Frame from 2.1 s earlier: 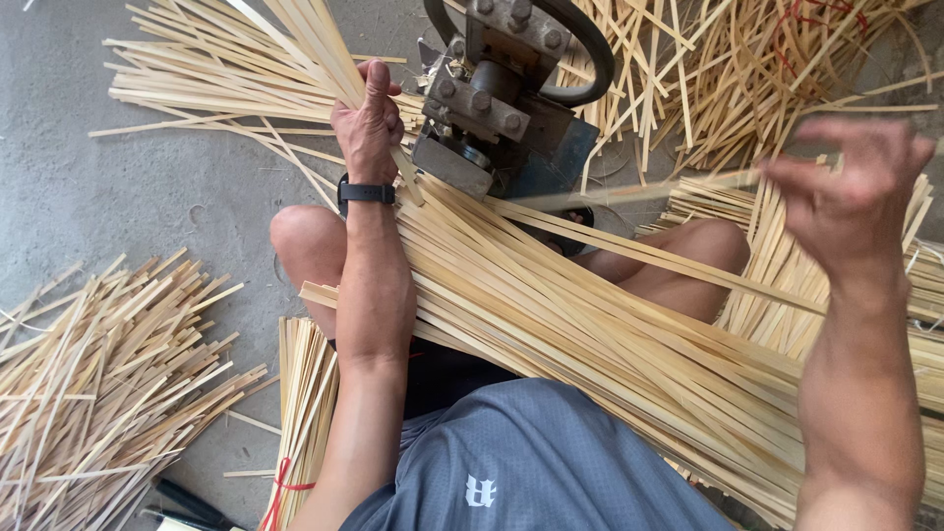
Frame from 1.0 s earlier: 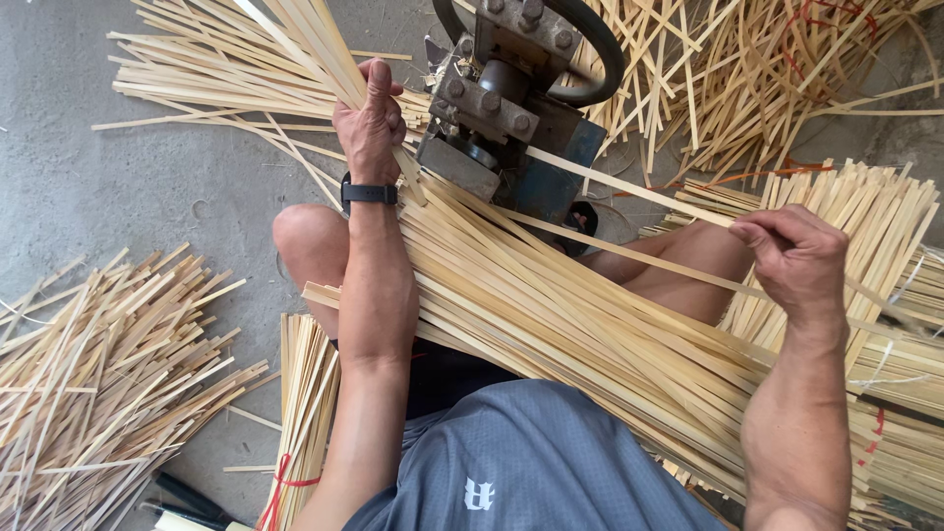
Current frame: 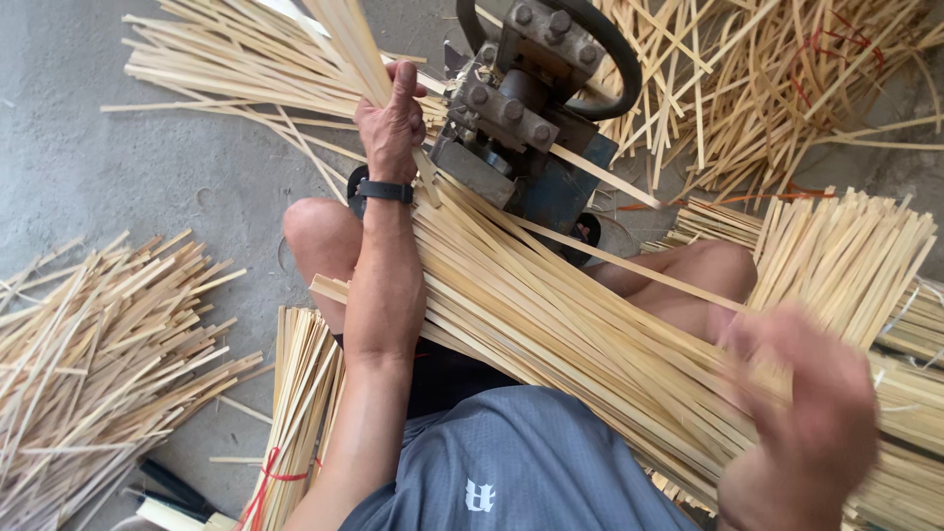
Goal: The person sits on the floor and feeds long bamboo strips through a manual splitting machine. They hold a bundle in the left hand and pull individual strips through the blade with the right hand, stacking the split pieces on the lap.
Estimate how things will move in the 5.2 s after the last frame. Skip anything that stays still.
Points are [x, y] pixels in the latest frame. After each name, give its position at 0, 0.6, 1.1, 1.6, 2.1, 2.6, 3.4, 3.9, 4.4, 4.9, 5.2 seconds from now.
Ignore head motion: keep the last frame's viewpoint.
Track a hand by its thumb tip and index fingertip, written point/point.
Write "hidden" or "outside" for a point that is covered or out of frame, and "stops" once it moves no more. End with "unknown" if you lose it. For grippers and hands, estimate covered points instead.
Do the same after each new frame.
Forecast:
bamboo strip: [696, 292] [696, 292] [686, 293] [728, 252] hidden hidden hidden hidden hidden hidden hidden
bamboo strip: hidden hidden hidden hidden hidden hidden hidden hidden hidden [716, 266] [717, 238]
right hand: [692, 299]/[714, 265] [562, 335]/[564, 301] [602, 257]/[609, 228] [730, 253]/[733, 255] [644, 219]/[643, 215] [618, 284]/[615, 279] [740, 268]/[741, 278] [728, 245]/[731, 255] [659, 243]/[664, 239] [719, 274]/[717, 269] [726, 240]/[735, 242]

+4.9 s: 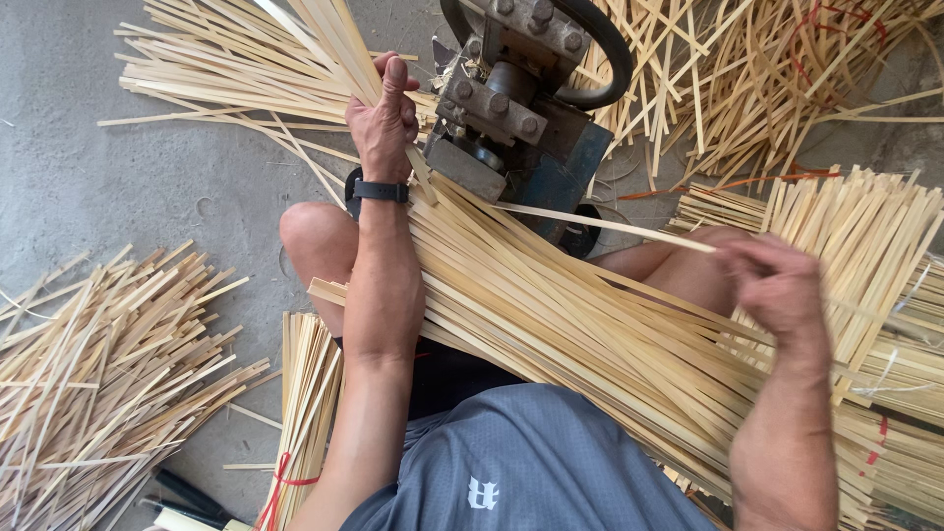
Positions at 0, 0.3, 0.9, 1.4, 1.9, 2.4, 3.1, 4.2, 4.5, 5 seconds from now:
bundle of bamboo strips: [350, 62] [349, 61] [345, 59] [351, 69] [351, 68] [345, 62] [350, 63] [336, 51] [335, 39] [343, 45]
bamboo strip: [715, 251] [715, 222] hidden hidden hidden hidden hidden hidden hidden hidden
bamboo strip: hidden hidden hidden hidden hidden hidden hidden [747, 235] [662, 210] hidden
left hand: [392, 64]/[397, 58] [394, 65]/[399, 59] [390, 66]/[392, 61] [388, 67]/[390, 62] [389, 67]/[391, 63] [389, 66]/[391, 63] [392, 65]/[396, 60] [374, 44]/[384, 60] [374, 38]/[379, 40] [381, 44]/[386, 45]
right hand: [719, 258]/[717, 253] [725, 223]/[734, 225] [750, 228]/[759, 231] [659, 226]/[667, 220] [731, 253]/[737, 257] [743, 232]/[749, 239] [594, 280]/[586, 265] [753, 236]/[763, 242] [655, 208]/[660, 201] [592, 256]/[604, 239]

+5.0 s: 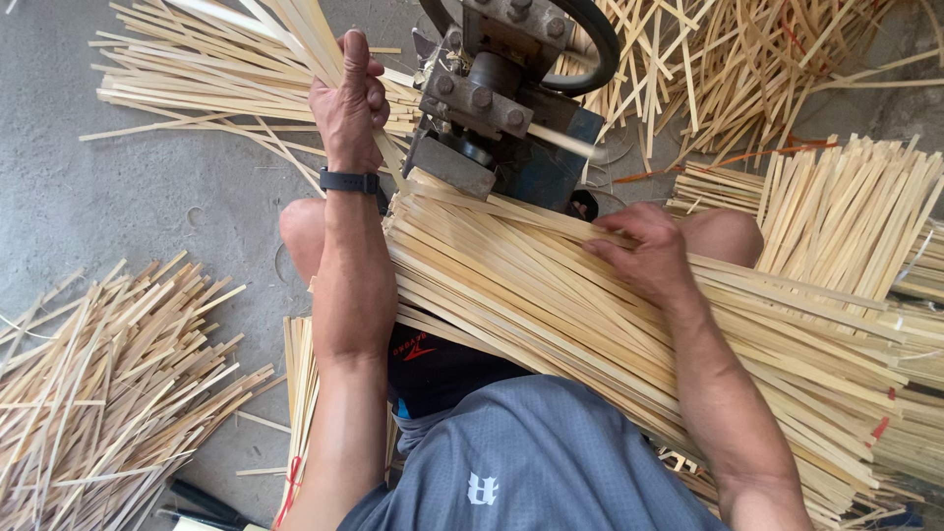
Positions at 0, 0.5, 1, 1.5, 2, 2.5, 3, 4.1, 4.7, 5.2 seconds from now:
bamboo strip: hidden hidden hidden hidden [649, 246] [687, 242] hidden hidden hidden hidden
bamboo strip: hidden hidden hidden hidden hidden hidden hidden [642, 244] [711, 208] hidden
right hand: [588, 246]/[600, 228] [610, 232]/[613, 232] [693, 198]/[702, 193] [627, 173]/[631, 168] [664, 214]/[675, 212] [691, 235]/[696, 238] [755, 209]/[759, 222] [613, 244]/[621, 236] [719, 202]/[725, 211] [646, 223]/[646, 218]

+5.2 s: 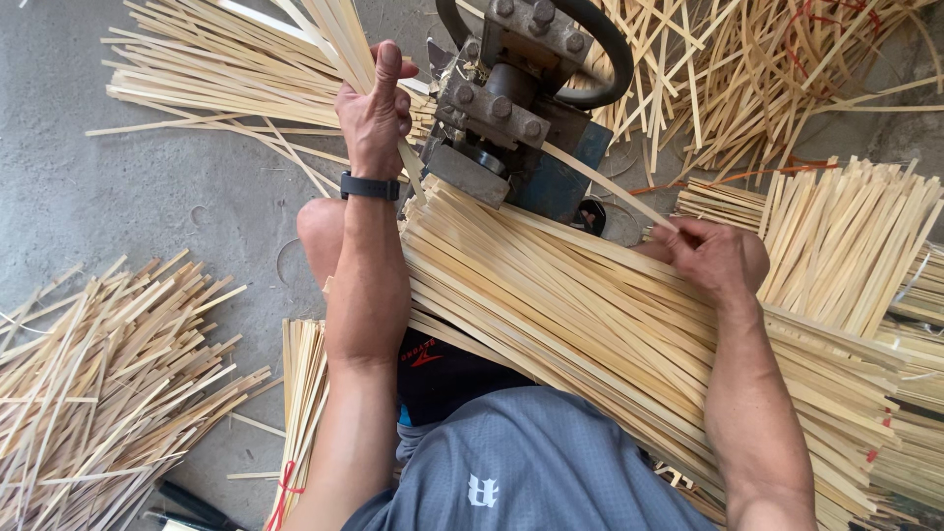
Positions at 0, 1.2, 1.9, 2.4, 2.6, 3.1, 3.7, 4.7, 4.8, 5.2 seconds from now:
bundle of bamboo strips: [348, 52] [346, 53] [355, 53] [353, 52] [356, 54] [355, 54] [351, 53] [343, 57] [340, 57] [321, 55]
bamboo strip: hidden hidden hidden hidden [639, 261] [670, 261] [671, 209] hidden hidden hidden
bamboo strip: hidden hidden hidden hidden hidden hidden hidden [673, 272] [685, 272] [750, 231]
left hand: [387, 51]/[391, 54] [388, 53]/[388, 54] [395, 53]/[395, 56] [390, 53]/[394, 53] [393, 53]/[396, 52] [392, 53]/[394, 55] [393, 57]/[396, 55] [371, 45]/[390, 47] [367, 50]/[385, 49] [339, 43]/[366, 43]
right hand: [653, 237]/[653, 231] [779, 286]/[790, 283] [691, 219]/[696, 222] [645, 220]/[644, 207] [615, 251]/[617, 245] [670, 254]/[668, 247] [668, 207]/[668, 205] [631, 260]/[635, 255] [645, 253]/[648, 252] [757, 232]/[762, 229]

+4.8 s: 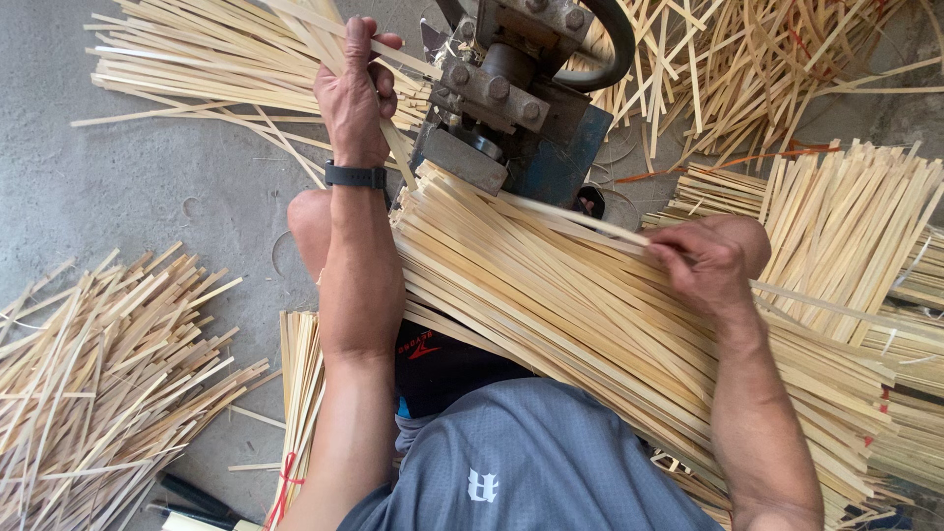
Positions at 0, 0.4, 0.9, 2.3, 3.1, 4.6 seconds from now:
bundle of bamboo strips: [327, 38] [308, 37] [287, 43] [253, 41] [303, 37] [323, 47]
bamboo strip: [686, 258] [751, 216] hidden hidden hidden hidden
left hand: [356, 30]/[375, 30] [326, 23]/[355, 23] [329, 31]/[333, 47] [286, 29]/[306, 36] [328, 21]/[345, 30] [361, 29]/[355, 21]
right hand: [645, 240]/[648, 239] [759, 216]/[764, 214] [659, 187]/[669, 177] [604, 157]/[607, 161] [637, 245]/[642, 236] [636, 246]/[639, 238]

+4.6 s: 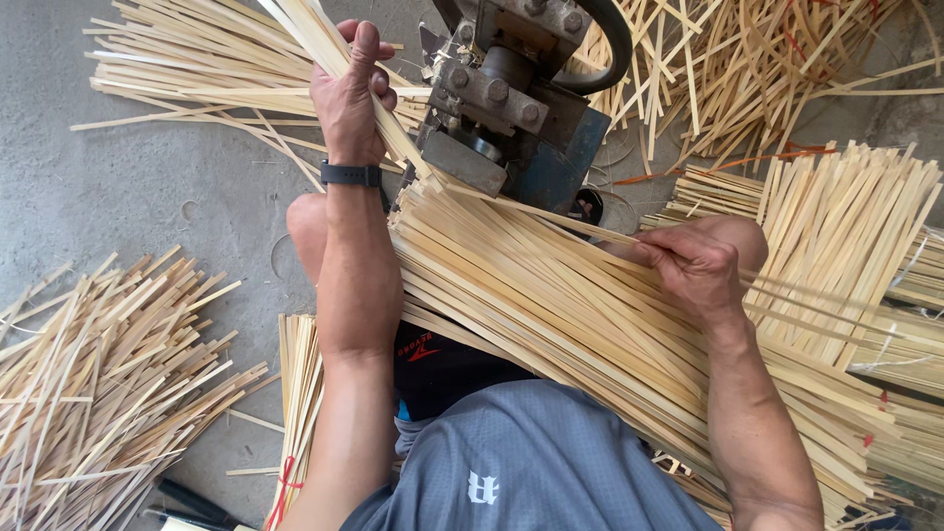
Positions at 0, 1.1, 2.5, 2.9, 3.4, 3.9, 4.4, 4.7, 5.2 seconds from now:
bamboo strip: hidden hidden [664, 263] [763, 221] hidden hidden hidden hidden hidden
bamboo strip: hidden hidden hidden hidden hidden hidden [628, 268] [651, 255] [720, 209]
left hand: [363, 32]/[356, 25] [376, 34]/[360, 27] [343, 31]/[354, 42] [341, 31]/[353, 47] [365, 42]/[354, 30] [374, 41]/[362, 32] stops
right hand: [636, 248]/[639, 240] [636, 184]/[636, 174] [625, 249]/[625, 243] [765, 219]/[774, 218] [672, 192]/[678, 189] [660, 187]/[670, 185] [600, 259]/[598, 252] [627, 241]/[628, 238] [730, 207]/[735, 214]

